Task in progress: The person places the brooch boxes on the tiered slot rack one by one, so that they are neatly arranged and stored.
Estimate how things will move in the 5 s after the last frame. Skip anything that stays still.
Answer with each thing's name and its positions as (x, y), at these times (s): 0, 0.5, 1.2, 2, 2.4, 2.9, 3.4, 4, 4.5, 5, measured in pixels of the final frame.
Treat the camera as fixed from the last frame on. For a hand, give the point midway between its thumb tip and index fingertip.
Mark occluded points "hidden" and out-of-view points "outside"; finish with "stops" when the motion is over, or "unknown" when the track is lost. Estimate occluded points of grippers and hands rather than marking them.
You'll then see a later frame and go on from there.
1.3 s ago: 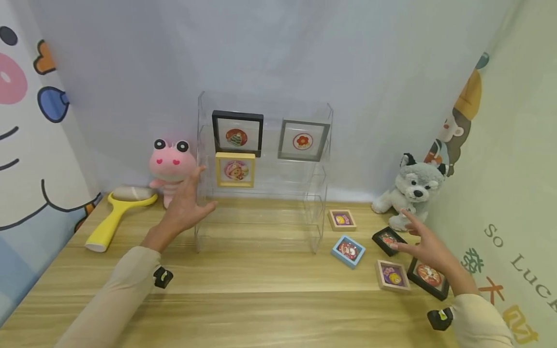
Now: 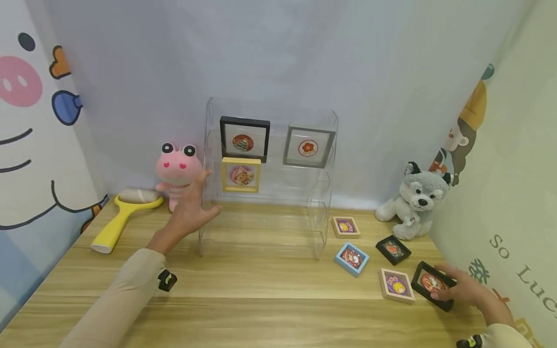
large black brooch box with red round brooch: (434, 286) (434, 286) (436, 284) (436, 283) (435, 281) (440, 273) (425, 241) (372, 202) (337, 180) (315, 166)
right hand: (420, 272) (420, 274) (423, 273) (425, 274) (428, 276) (436, 266) (423, 233) (374, 192) (341, 171) (319, 156)

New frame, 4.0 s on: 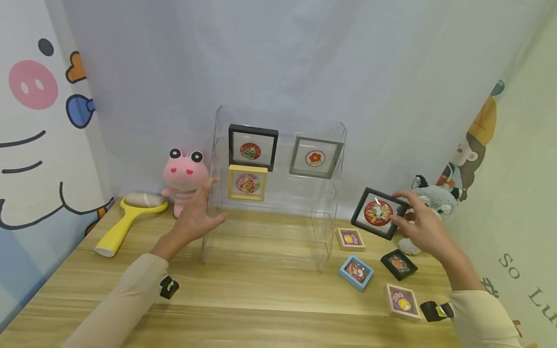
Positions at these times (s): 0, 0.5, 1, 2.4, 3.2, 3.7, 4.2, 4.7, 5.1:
large black brooch box with red round brooch: (379, 214) (344, 190) (321, 175) (303, 188) stops
right hand: (381, 204) (348, 181) (326, 166) (308, 178) (312, 179) (323, 176) (346, 201) (347, 251) (347, 264)

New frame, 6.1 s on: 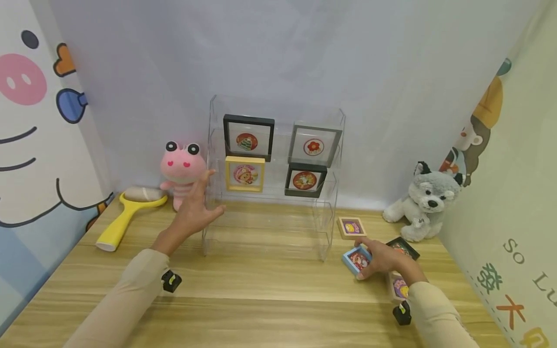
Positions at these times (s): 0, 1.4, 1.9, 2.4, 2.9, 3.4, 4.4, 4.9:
light blue brooch box: (358, 260) (354, 255) (358, 253) (361, 252) (360, 252) (361, 251) (326, 218) (306, 205)
right hand: (348, 257) (342, 252) (347, 249) (353, 247) (355, 248) (357, 247) (326, 218) (307, 205)

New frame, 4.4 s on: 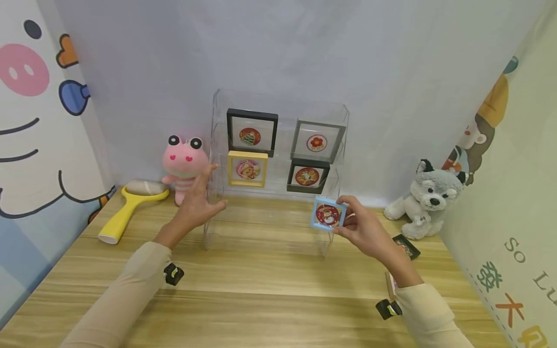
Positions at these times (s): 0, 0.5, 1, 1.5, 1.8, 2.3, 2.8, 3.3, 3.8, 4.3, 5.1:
light blue brooch box: (328, 215) (308, 202) (297, 201) (296, 206) (296, 205) (297, 206) stops
right hand: (328, 214) (309, 202) (297, 200) (298, 202) (298, 202) (299, 202) (300, 203) (301, 204) (303, 203) (330, 196) (351, 214)

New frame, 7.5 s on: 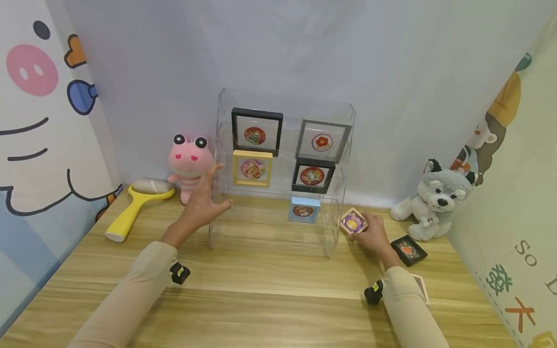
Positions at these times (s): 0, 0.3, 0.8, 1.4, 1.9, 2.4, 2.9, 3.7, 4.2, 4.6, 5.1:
beige brooch box with purple and yellow brooch: (353, 223) (354, 221) (356, 222) (370, 211) (380, 198) (350, 193) (303, 193) (250, 198) (248, 200) stops
right hand: (348, 222) (348, 220) (352, 220) (367, 208) (377, 196) (352, 191) (304, 192) (256, 194) stops

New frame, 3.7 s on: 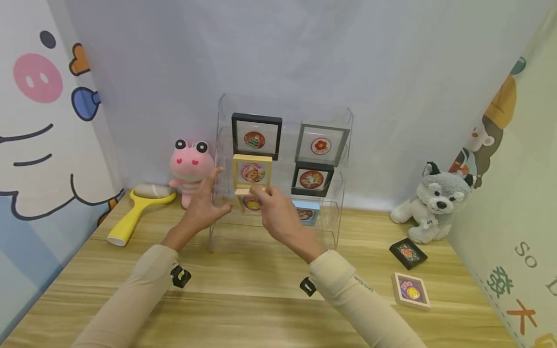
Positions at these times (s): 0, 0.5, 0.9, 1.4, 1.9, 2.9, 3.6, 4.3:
right hand: (256, 197) (254, 198) (254, 201) (255, 201) (257, 202) (258, 200) (268, 191) (357, 198)

